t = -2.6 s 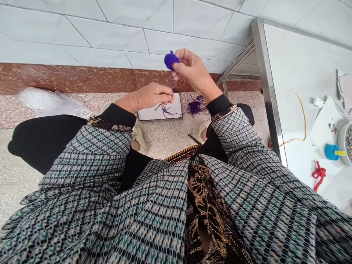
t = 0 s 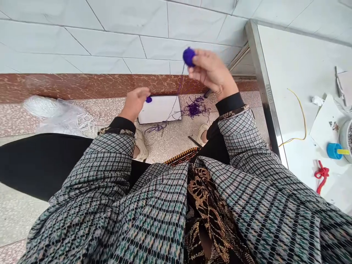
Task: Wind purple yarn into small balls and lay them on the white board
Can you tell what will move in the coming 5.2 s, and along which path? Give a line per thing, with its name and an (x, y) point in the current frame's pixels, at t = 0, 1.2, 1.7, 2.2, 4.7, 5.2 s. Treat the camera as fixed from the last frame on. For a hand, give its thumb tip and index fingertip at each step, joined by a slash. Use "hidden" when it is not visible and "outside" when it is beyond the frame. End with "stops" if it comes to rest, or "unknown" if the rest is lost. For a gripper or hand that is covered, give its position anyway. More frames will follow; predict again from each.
purple yarn ball with trailing strand: (189, 57) (171, 72) (171, 86) (173, 100) (316, 14) (208, 38)
left hand: (152, 93)/(151, 94) (165, 99)/(164, 104) stops
right hand: (183, 57)/(188, 55) (169, 81)/(170, 73) (171, 91)/(170, 83) (176, 103)/(171, 95) (304, 14)/(322, 7) (200, 41)/(207, 36)

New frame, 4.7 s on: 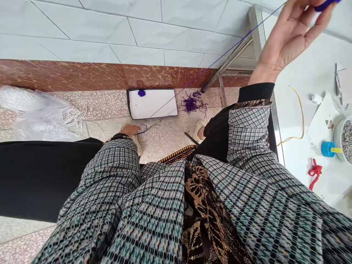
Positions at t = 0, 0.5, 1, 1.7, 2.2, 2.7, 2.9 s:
purple yarn ball with trailing strand: (326, 4) (208, 26) (175, 52) (170, 80) (170, 86) (173, 96) (170, 58)
right hand: (312, 4)/outside (199, 29)/(206, 23) (171, 56)/(174, 54) (166, 81)/(167, 72) (165, 89)/(169, 79) (170, 97)/(172, 91) (163, 63)/(166, 53)

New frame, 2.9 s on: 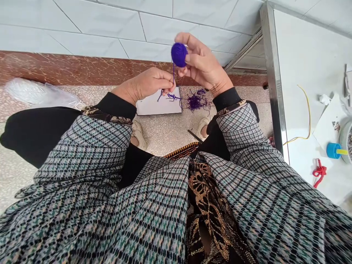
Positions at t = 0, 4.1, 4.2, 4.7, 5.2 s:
purple yarn ball with trailing strand: (179, 54) (181, 50) (178, 49) (179, 63) (175, 65)
left hand: (170, 88)/(169, 93) (151, 86)/(150, 88) (169, 68)/(169, 63) (171, 78)/(172, 84) (170, 83)/(168, 88)
right hand: (172, 60)/(175, 50) (176, 50)/(176, 43) (174, 50)/(174, 44) (175, 68)/(179, 60) (170, 72)/(174, 61)

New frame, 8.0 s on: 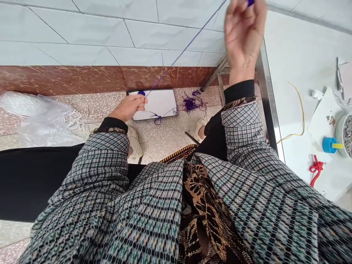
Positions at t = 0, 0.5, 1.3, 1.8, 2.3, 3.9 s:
purple yarn ball with trailing strand: (250, 2) (219, 20) (175, 43) (163, 79) (167, 85) outside
right hand: (251, 4)/outside (285, 3)/outside (167, 46)/(171, 43) (164, 83)/(163, 73) (168, 88)/(163, 77) (299, 9)/outside

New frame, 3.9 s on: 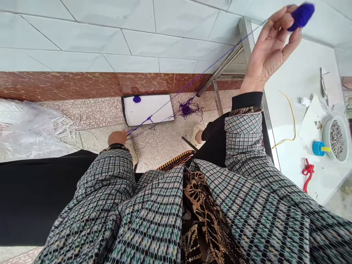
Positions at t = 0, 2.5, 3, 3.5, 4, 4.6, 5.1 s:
purple yarn ball with trailing strand: (301, 16) (250, 17) (172, 57) (170, 49) (302, 16) (166, 61) (171, 75)
right hand: (286, 26)/(301, 15) (246, 9)/(258, 2) (165, 45)/(169, 52) (165, 41)/(165, 36) outside (161, 61)/(165, 51) (167, 82)/(168, 70)

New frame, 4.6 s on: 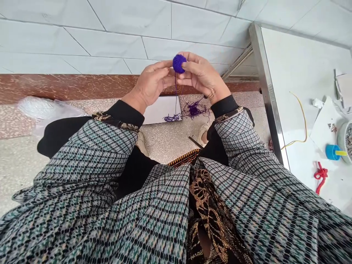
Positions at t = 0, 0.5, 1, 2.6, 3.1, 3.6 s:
purple yarn ball with trailing strand: (179, 64) (182, 77) (182, 71) (240, 21) (283, 18) (297, 28)
left hand: (174, 67)/(177, 67) (177, 83)/(175, 89) (173, 88)/(174, 94) (172, 113)/(168, 115) unknown
right hand: (175, 64)/(178, 55) (178, 83)/(180, 72) (179, 80)/(182, 67) (238, 27)/(237, 15) (281, 21)/(293, 12) (278, 40)/(275, 36)

